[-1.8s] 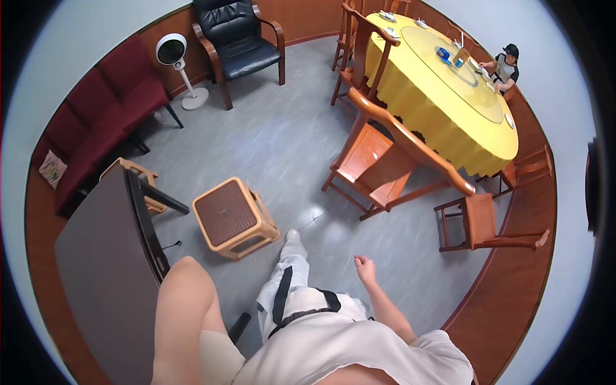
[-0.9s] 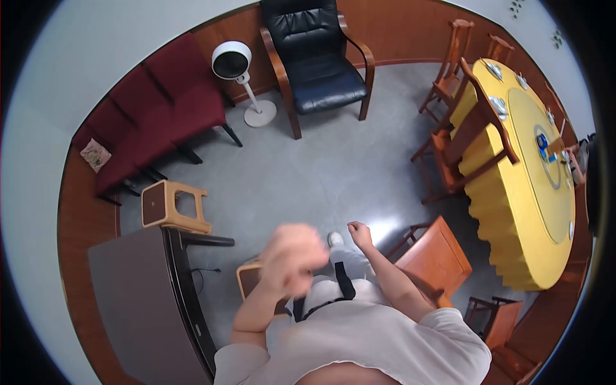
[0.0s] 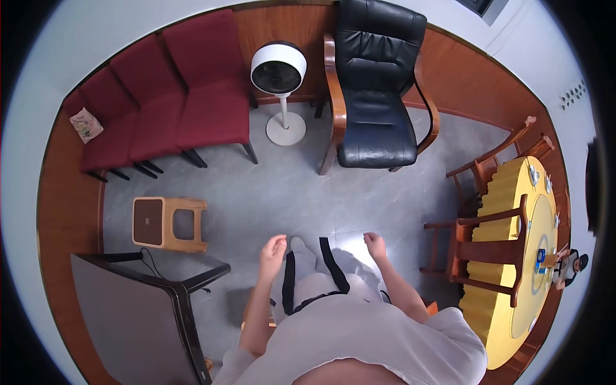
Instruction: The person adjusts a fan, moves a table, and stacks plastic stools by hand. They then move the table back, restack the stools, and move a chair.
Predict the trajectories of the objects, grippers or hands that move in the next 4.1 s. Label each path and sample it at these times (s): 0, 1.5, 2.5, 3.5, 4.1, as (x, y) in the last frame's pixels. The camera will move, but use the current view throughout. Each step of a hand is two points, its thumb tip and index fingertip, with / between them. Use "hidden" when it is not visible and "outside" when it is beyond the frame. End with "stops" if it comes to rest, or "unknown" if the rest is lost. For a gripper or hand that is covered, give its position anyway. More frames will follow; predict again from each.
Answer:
white pedestal fan: (279, 77) (280, 75) (284, 84) (279, 63) (277, 69)
left hand: (284, 243)/(286, 239) (255, 58)/(251, 65) unknown
right hand: (367, 239)/(367, 238) (307, 61)/(309, 69) (308, 58)/(307, 66) (303, 51)/(304, 61) (323, 113)/(324, 118)

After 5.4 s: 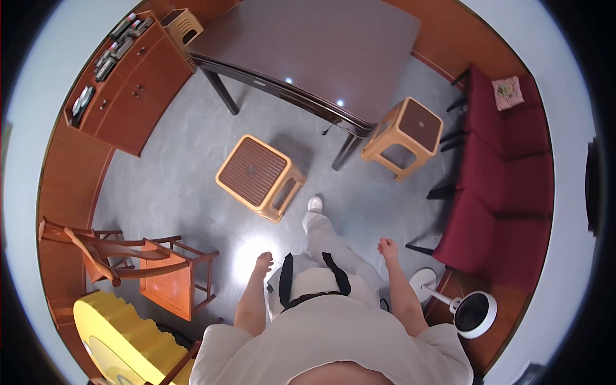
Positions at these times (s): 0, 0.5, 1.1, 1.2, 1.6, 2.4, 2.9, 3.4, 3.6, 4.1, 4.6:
dark table drawer: (300, 100) (300, 100) (300, 100) (300, 100) (281, 111) (268, 114) (269, 106) (283, 104) (283, 104) (283, 104) hidden
left hand: (270, 253)/(269, 253) (247, 189)/(246, 192) (231, 141)/(234, 144) (236, 122)/(239, 126) (251, 76)/(248, 80) (245, 89)/(242, 90) (243, 79)/(247, 82) (233, 104)/(239, 108) (225, 132)/(230, 138) (326, 155)/(328, 160) (379, 150)/(379, 155)
right hand: (382, 240)/(380, 240) (335, 169)/(336, 172) (282, 113)/(284, 118) (277, 102)/(278, 106) (289, 95)/(288, 99) (283, 111)/(283, 109) (284, 103)/(286, 102) (282, 105)/(285, 110) (300, 128)/(299, 131) (386, 228)/(380, 221) (431, 206)/(426, 200)

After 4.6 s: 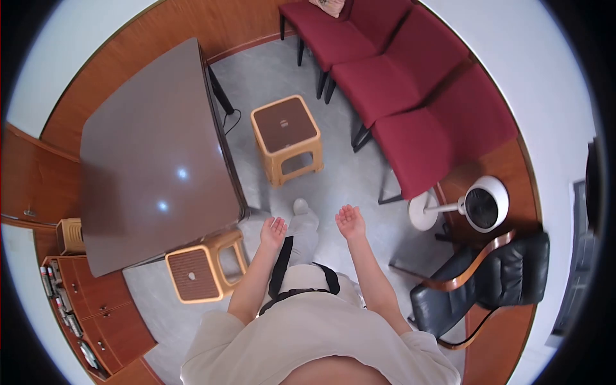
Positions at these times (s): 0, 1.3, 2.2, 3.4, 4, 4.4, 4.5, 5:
left hand: (268, 216)/(273, 215) (262, 150)/(264, 152) (218, 133)/(222, 136) (219, 128)/(218, 130) (309, 164)/(310, 173) (340, 154)/(341, 159) (329, 137)/(330, 143) (262, 83)/(268, 83)
right hand: (356, 206)/(348, 205) (255, 99)/(255, 105) (211, 98)/(213, 101) (211, 93)/(212, 96) (257, 63)/(257, 66) (273, 67)/(273, 70) (273, 64)/(274, 67) (270, 24)/(272, 26)

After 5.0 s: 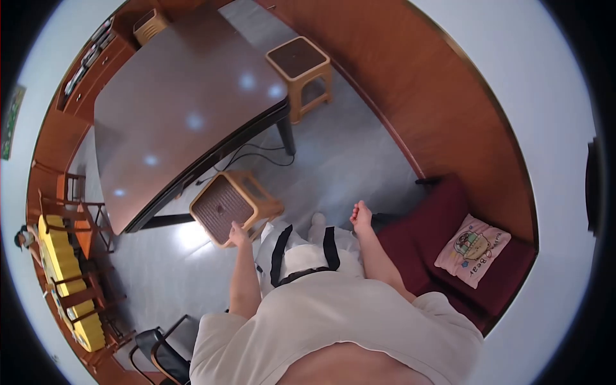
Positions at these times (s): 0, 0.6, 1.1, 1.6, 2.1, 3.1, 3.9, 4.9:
dark table drawer: hidden hidden (250, 56) (250, 56) (250, 56) (246, 46) stops
left hand: (234, 223)/(243, 227) (299, 116)/(304, 121) (293, 74)/(296, 76) (286, 62)/(287, 63) (258, 65)/(263, 72) (253, 63)/(253, 65) (263, 58)/(262, 61) (253, 55)/(251, 58)
right hand: (359, 200)/(355, 205) (380, 123)/(376, 126) (371, 50)/(369, 53) (320, 10)/(320, 14) (302, 19)/(304, 22) (239, 36)/(241, 40) (246, 39)/(247, 42) (235, 33)/(236, 37)

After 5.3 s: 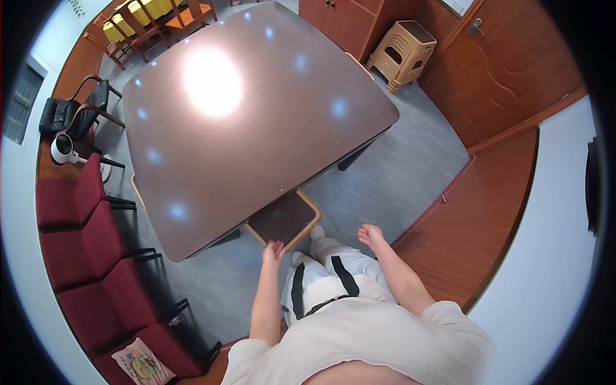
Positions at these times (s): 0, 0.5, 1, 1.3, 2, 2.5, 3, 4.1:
left hand: (272, 242)/(272, 239) (313, 218)/(312, 216) (400, 147)/(397, 148) (405, 109)/(403, 112) (371, 91)/(371, 92) (362, 80)/(361, 85) (345, 82)/(345, 84) (340, 78)/(339, 84)
right hand: (364, 224)/(361, 224) (397, 201)/(393, 201) (447, 179)/(444, 180) (453, 160)/(451, 162) (406, 77)/(404, 80) (397, 55)/(395, 57) (366, 42)/(365, 45) (306, 44)/(309, 47)

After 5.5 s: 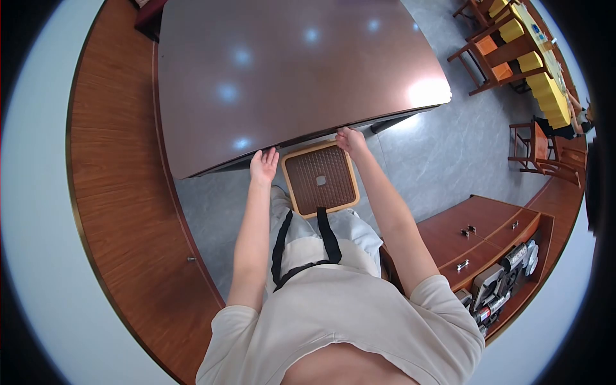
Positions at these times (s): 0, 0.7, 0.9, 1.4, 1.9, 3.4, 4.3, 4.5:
tan plastic stool with brown seat: (321, 180) (321, 180) (321, 180) (321, 180) (321, 180) (326, 176) (334, 187) (337, 195)
left hand: (260, 151)/(265, 148) (265, 201)/(267, 200) (276, 202)/(277, 201) (293, 206)/(294, 204) (275, 212)/(274, 208) (297, 179)/(296, 182) (292, 175)/(303, 183) (295, 175)/(306, 183)
right hand: (344, 129)/(342, 130) (380, 209)/(379, 210) (382, 208)/(380, 209) (373, 200)/(372, 199) (364, 222)/(364, 220) (356, 159)/(360, 162) (371, 191)/(372, 193) (373, 208)/(374, 209)

